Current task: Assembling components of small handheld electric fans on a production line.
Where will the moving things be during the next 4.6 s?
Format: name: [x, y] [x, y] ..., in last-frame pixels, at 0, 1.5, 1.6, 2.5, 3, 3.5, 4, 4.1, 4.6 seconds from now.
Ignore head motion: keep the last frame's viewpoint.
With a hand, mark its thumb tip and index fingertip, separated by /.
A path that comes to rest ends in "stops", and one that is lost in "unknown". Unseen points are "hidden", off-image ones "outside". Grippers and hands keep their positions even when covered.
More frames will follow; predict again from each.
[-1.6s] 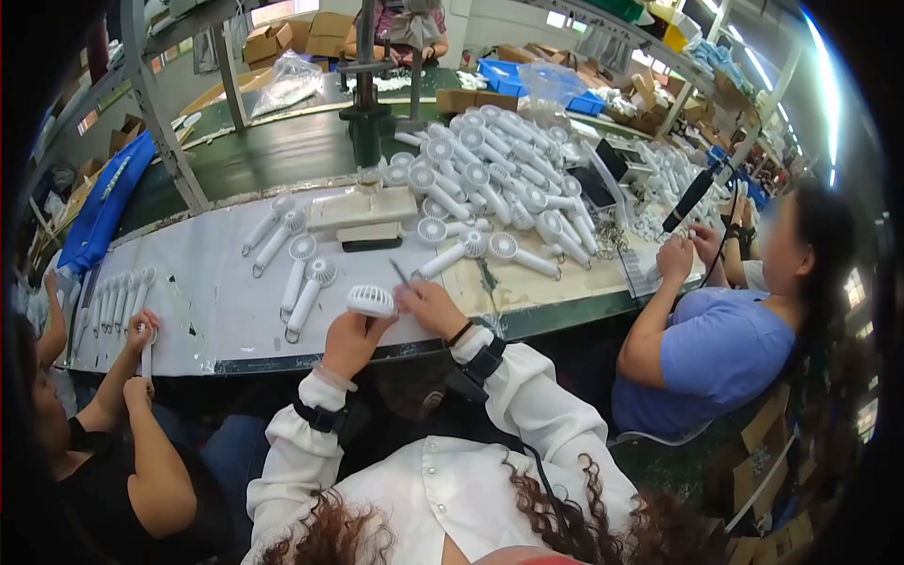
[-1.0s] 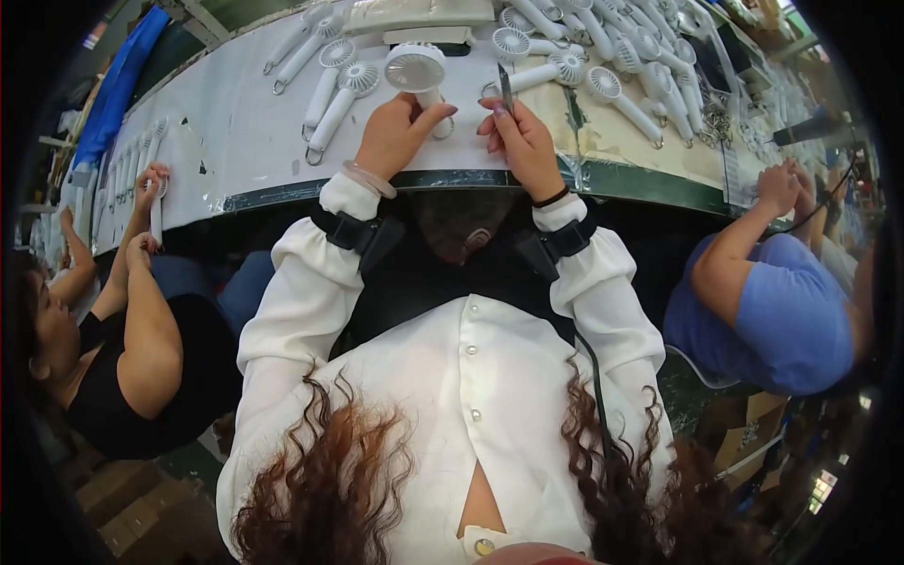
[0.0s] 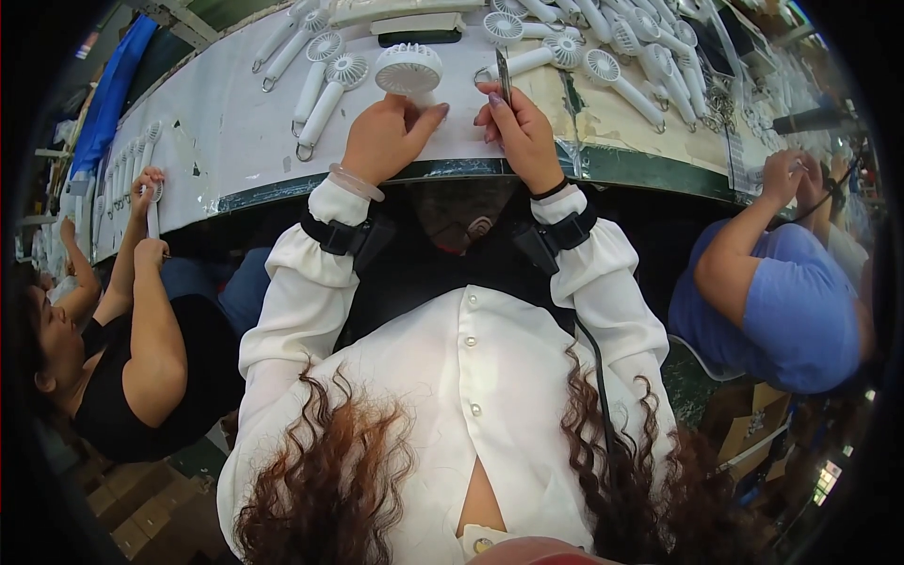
white handheld fan: [414, 85] [415, 86] [416, 86] [409, 84] [190, 119] [181, 125] stops
white handheld fan: [328, 102] [328, 102] [328, 102] [328, 102] [328, 102] [328, 102] [363, 96] [378, 100] [377, 74]
slim metal blade tool: [504, 79] [506, 82] [506, 83] [527, 91] [505, 93] [501, 94] [497, 92] [500, 92] [448, 80]
left hand: [446, 115]/[417, 111] [426, 115]/[409, 107] [427, 116]/[408, 108] [426, 126]/[417, 96] [198, 133]/[194, 127] [232, 107]/[225, 94] [357, 120]/[348, 101] [372, 114]/[375, 100] [394, 88]/[401, 67]
right hand: [495, 99]/[476, 89] [496, 104]/[479, 92] [495, 104]/[479, 92] [512, 110]/[495, 98] [497, 111]/[479, 102] [492, 114]/[475, 103] [483, 112]/[468, 102] [483, 110]/[469, 107] [442, 94]/[433, 104]

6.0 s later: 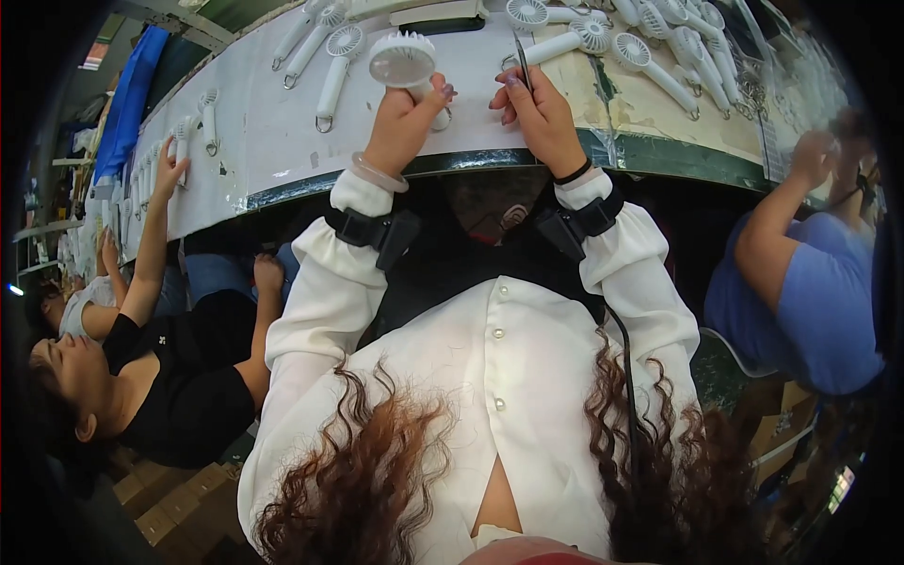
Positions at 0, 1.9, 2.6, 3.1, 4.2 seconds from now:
white handheld fan: [415, 79] [441, 157] [421, 155] stops
slim metal blade tool: [523, 65] [496, 65] [465, 112] [460, 115] [458, 123]
left hand: [444, 87]/[444, 81] [455, 158]/[439, 112] [425, 152]/[415, 120] [425, 152]/[413, 122] [429, 144]/[415, 123]
right hand: [511, 81]/[497, 81] [482, 92]/[480, 83] [494, 133]/[473, 107] [488, 136]/[463, 110] [490, 141]/[461, 121]

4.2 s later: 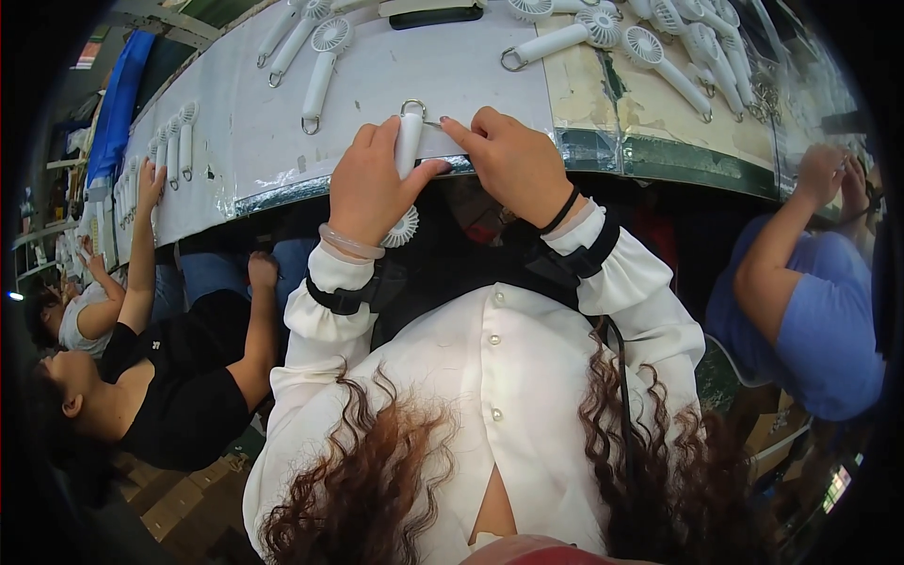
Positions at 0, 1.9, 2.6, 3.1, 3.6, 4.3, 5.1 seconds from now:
slim metal blade tool: [445, 127] [449, 128] [453, 127] [453, 125] [451, 127] [451, 129] [478, 104]
right hand: [480, 146]/[448, 126] [489, 152]/[449, 122] [486, 155]/[450, 123] [491, 150]/[451, 121] [490, 152]/[447, 122] [486, 155]/[450, 125] [485, 121]/[475, 92]

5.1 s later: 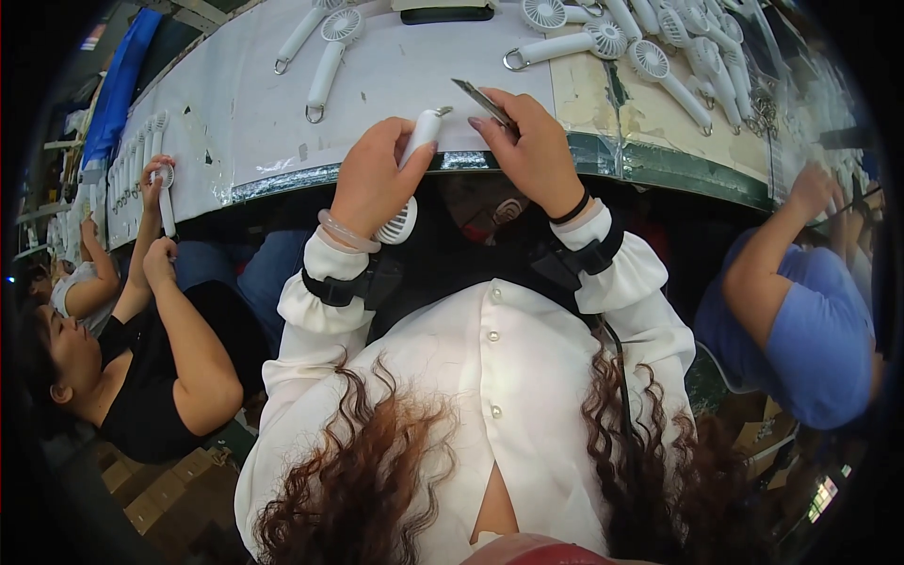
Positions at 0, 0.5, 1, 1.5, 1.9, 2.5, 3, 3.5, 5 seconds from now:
white handheld fan: [412, 168] [429, 191] [410, 106] [415, 67] [468, 52] [452, 71] [450, 51] [452, 64] [457, 59]
slim metal blade tool: [484, 105] [479, 98] [537, 94] [511, 91] [550, 65] [519, 62] [518, 63] [520, 62] hidden
left hand: [428, 150]/[412, 133] [439, 145]/[471, 156] [372, 108]/[438, 90] [429, 72]/[428, 61] [486, 84]/[460, 73] [478, 99]/[451, 88] [476, 75]/[452, 72] [476, 92]/[450, 85] [483, 93]/[452, 90]
right hand: [490, 121]/[482, 93] [483, 122]/[465, 121] [513, 101]/[500, 91] [483, 97]/[474, 81] [527, 83]/[522, 63] stops

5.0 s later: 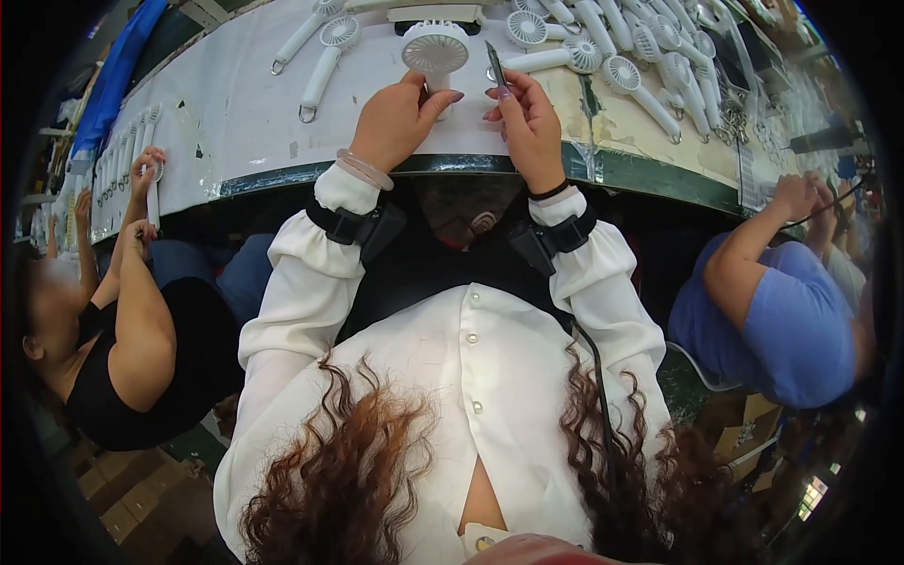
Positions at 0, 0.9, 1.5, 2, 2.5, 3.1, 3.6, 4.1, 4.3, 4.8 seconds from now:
white handheld fan: [435, 66] [424, 123] [446, 163] [430, 165] [399, 158] stops
slim metal blade tool: hidden [493, 71] [504, 72] [483, 85] [455, 117] [444, 126] stops
left hand: [457, 98]/[427, 96] [449, 135]/[433, 112] [453, 152]/[470, 118] [445, 150]/[437, 118] [413, 140]/[402, 120] stops

